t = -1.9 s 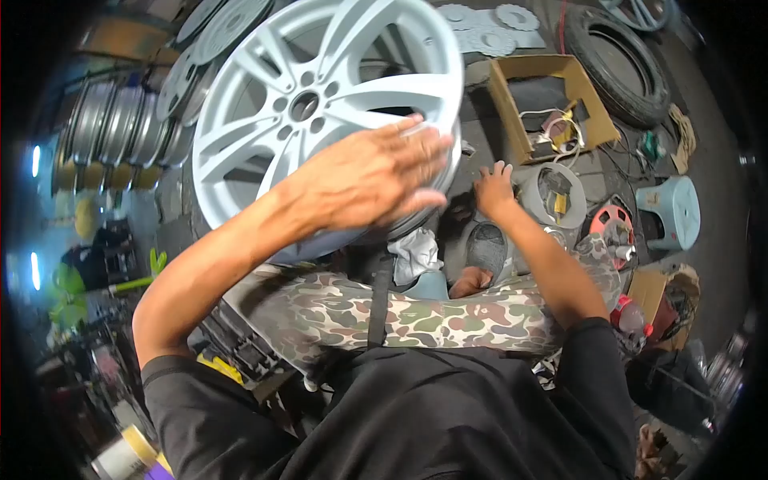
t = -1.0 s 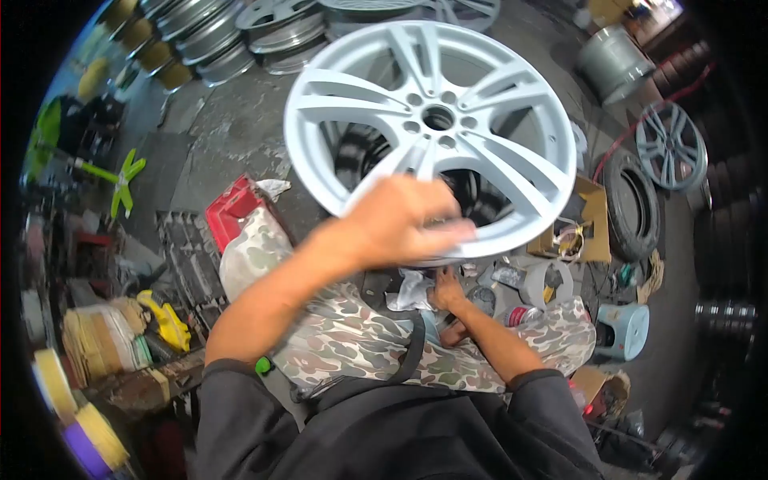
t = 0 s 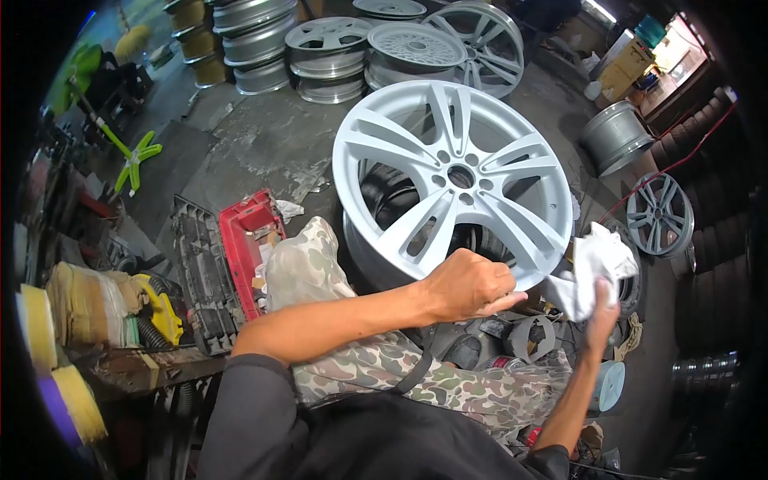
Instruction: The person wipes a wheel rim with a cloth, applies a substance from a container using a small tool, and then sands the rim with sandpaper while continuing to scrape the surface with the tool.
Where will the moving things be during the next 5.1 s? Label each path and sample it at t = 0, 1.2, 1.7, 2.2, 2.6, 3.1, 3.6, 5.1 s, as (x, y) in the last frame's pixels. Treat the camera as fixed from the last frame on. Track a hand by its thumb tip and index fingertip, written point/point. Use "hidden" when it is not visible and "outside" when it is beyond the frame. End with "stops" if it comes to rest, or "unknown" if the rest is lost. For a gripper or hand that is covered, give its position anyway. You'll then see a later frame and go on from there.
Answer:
white cloth: (596, 266) (424, 70) (444, 81) (536, 238) (546, 293) (646, 318) (460, 355) (495, 340)
left hand: (518, 298)/(492, 290) (480, 220)/(444, 217) (478, 215)/(448, 211) (489, 253)/(464, 249) (500, 268)/(487, 267) (445, 291)/(433, 296) (372, 262)/(348, 276) (465, 351)/(462, 348)
right hand: (597, 279)/(587, 276) (406, 77)/(413, 71) (462, 84)/(460, 70) (536, 265)/(543, 258) (543, 312)/(551, 305) (606, 340)/(618, 339) (455, 365)/(460, 355) (539, 381)/(538, 380)

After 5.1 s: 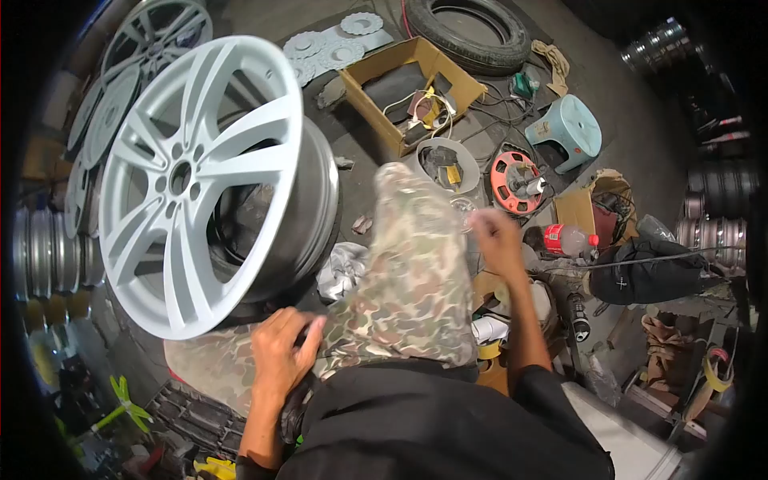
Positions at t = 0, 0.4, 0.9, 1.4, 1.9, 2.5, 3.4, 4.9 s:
left hand: (318, 321)/(310, 323) (340, 311)/(337, 293) (337, 322)/(331, 309) (332, 312)/(326, 299) (338, 295)/(332, 282) (348, 266)/(340, 256) (388, 221)/(388, 227) (410, 204)/(407, 198)
right hand: (475, 220)/(474, 218) (374, 185)/(373, 180) (393, 192)/(393, 187) (393, 206)/(394, 196) (495, 234)/(500, 233) (471, 243)/(482, 244) (452, 227)/(474, 211) (488, 238)/(488, 239)

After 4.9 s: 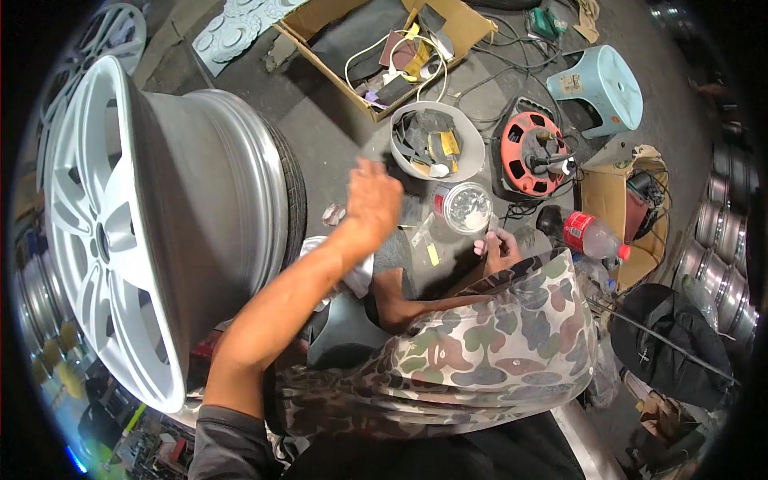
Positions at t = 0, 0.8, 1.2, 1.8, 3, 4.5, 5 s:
round metal can lid: (468, 208) (466, 204) (444, 238) (421, 261) (471, 210) stops
small metal scraper blade: (488, 226) (482, 235) (502, 225) (465, 209) (510, 212) (490, 202) (451, 196)
yellow sandpaper piece: hidden hidden hidden hidden hidden (368, 153) (415, 154)
left hand: (385, 196)/(382, 185) (463, 223)/(482, 185) (445, 259)/(444, 200) (436, 283)/(409, 244) (401, 195)/(385, 181) (371, 157)/(367, 150) (422, 155)/(422, 134)
right hand: (493, 233)/(493, 230) (491, 231)/(483, 228) (504, 232)/(501, 224) (463, 211)/(466, 214) (518, 217)/(510, 214) (498, 196)/(493, 192) (475, 220)/(478, 198)

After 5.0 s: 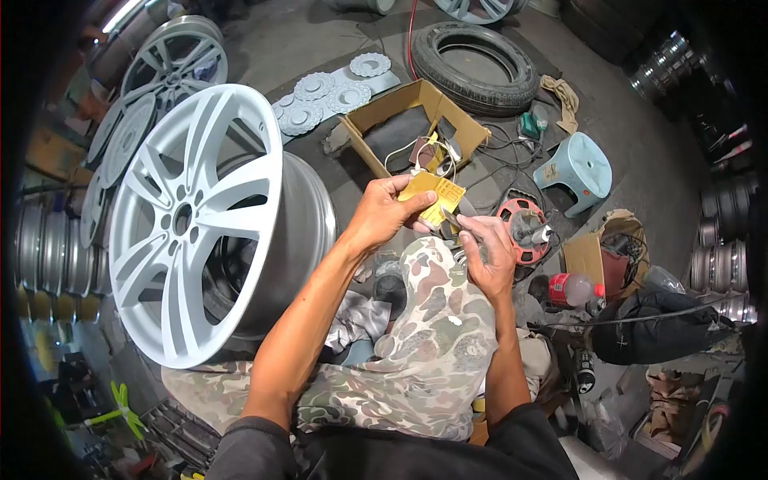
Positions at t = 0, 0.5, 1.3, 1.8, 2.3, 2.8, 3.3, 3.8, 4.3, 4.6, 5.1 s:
small metal scraper blade: (451, 220) (437, 232) hidden hidden hidden (461, 233) (445, 227) (481, 245) (492, 260) (494, 264) (483, 253)
yellow sandpaper piece: (433, 197) (405, 193) (364, 263) (373, 224) (464, 221) (454, 262) (443, 275) (434, 285) (409, 273) (314, 284) (233, 280)
small white tube with orange tip: hidden hidden (451, 150) (469, 152) (460, 176) (406, 212) (407, 216) (431, 239) (470, 264) stops
left hand: (437, 194)/(437, 190) (406, 190)/(407, 188) (363, 259)/(361, 261) (372, 219)/(373, 221) (447, 216)/(458, 197) (374, 254)/(398, 230) (373, 259)/(375, 239) (406, 275)/(421, 254) (392, 273)/(397, 258) (297, 287)/(298, 272) (211, 283)/(211, 264)
right hand: (464, 234)/(465, 219) (448, 249)/(441, 230) (457, 159)/(462, 157) (475, 156)/(472, 161) (472, 187)/(476, 168) (486, 250)/(492, 224) (458, 239)/(457, 228) (460, 261)/(457, 235) (484, 254)/(483, 260) (479, 262)/(490, 261) (485, 266)/(494, 267)

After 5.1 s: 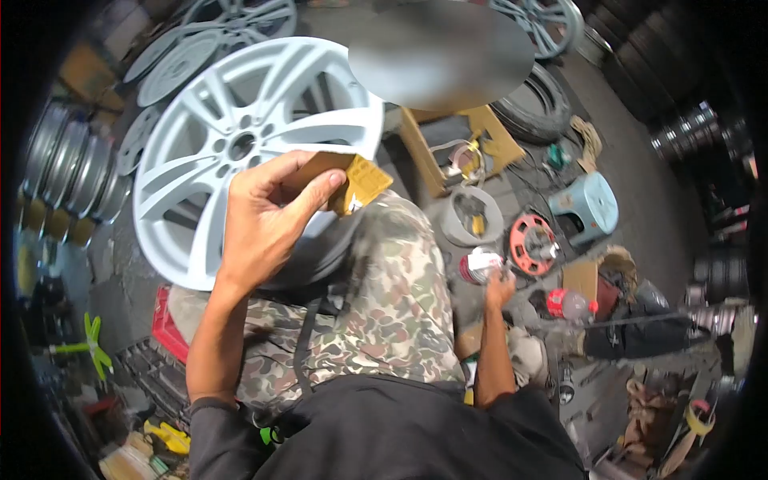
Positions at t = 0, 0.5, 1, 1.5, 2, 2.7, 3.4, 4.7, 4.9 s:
small metal scraper blade: (510, 245) (517, 198) (311, 221) (305, 223) (305, 226) (303, 218) (306, 217) (316, 229) (308, 219)
yellow sandpaper piece: (356, 182) (279, 173) (280, 197) (273, 197) (267, 193) (279, 195) stops
left hand: (335, 178)/(335, 165) (270, 167)/(276, 158) (275, 192)/(275, 184) (271, 191)/(269, 179) (264, 188)/(263, 176) (275, 193)/(275, 179) (276, 191)/(275, 181) (276, 192)/(279, 184) (274, 189)/(287, 184)
right hand: (497, 266)/(503, 270) (525, 211)/(521, 206) (335, 241)/(322, 220) (331, 238)/(317, 217) (329, 240)/(318, 221) (327, 234)/(316, 212) (326, 234)/(315, 215) (325, 240)/(320, 227) (323, 236)/(317, 216)

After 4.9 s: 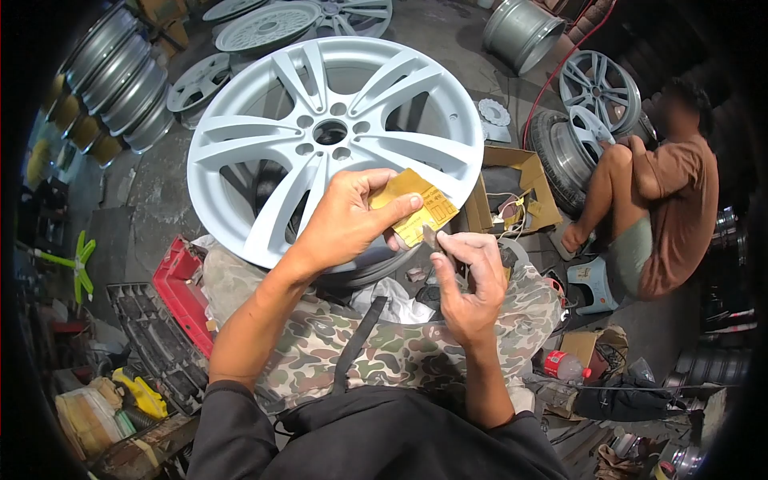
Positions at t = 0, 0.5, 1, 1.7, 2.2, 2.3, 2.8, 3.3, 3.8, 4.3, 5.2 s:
right hand: (439, 257)/(444, 239) (441, 262)/(442, 243) (454, 253)/(452, 236) (441, 263)/(447, 244) (445, 261)/(446, 244) (448, 259)/(449, 241) (451, 253)/(450, 237) (441, 261)/(437, 248) (444, 263)/(450, 246) (447, 254)/(446, 237) (444, 255)/(448, 237)

